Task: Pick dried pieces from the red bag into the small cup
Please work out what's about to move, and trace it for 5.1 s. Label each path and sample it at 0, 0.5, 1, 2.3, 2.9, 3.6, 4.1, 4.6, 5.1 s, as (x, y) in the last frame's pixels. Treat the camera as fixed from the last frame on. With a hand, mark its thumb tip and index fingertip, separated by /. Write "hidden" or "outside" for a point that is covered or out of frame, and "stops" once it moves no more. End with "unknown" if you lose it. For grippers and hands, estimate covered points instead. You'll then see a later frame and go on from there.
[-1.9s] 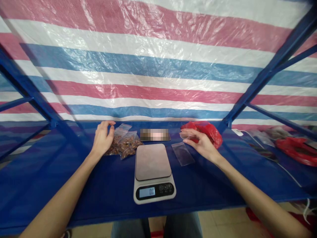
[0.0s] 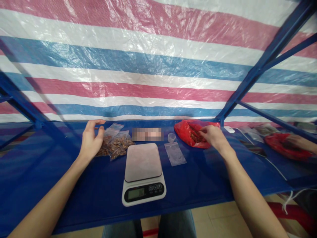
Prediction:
left hand: (102, 127)/(104, 123) (105, 126)/(111, 128) (110, 131)/(117, 132) (114, 133)/(120, 133) (116, 134)/(123, 135) (110, 134)/(116, 139) stops
right hand: (201, 132)/(200, 135) (188, 136)/(182, 133) (189, 131)/(188, 134) (171, 135)/(168, 135) (168, 135)/(169, 131) (183, 133)/(180, 132) (187, 129)/(185, 129) (186, 131)/(183, 131) (185, 135)/(180, 134)

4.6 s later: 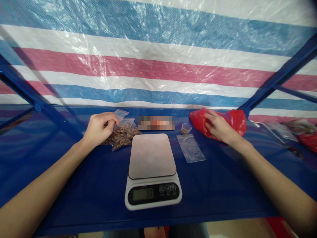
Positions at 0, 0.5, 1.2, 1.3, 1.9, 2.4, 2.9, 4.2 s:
red plastic bag of dried pieces: (217, 124) (210, 126) (213, 127) (215, 127) stops
left hand: (112, 121)/(117, 127) (113, 121)/(118, 127) (115, 122)/(120, 128) (115, 122)/(120, 128) (116, 122)/(120, 128) stops
right hand: (203, 122)/(198, 122) (201, 126)/(195, 125) (207, 121)/(198, 122) (208, 116)/(203, 119) (187, 123)/(187, 126) (185, 125)/(183, 127) (195, 127)/(192, 127) (181, 131)/(180, 115)

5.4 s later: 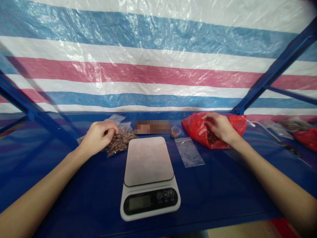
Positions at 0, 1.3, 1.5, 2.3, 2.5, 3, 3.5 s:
right hand: (204, 120)/(202, 122) (197, 129)/(192, 128) (199, 130)/(194, 130) (205, 126)/(200, 128) (206, 126)/(198, 127) (210, 127)/(201, 128) (210, 127)/(203, 128)

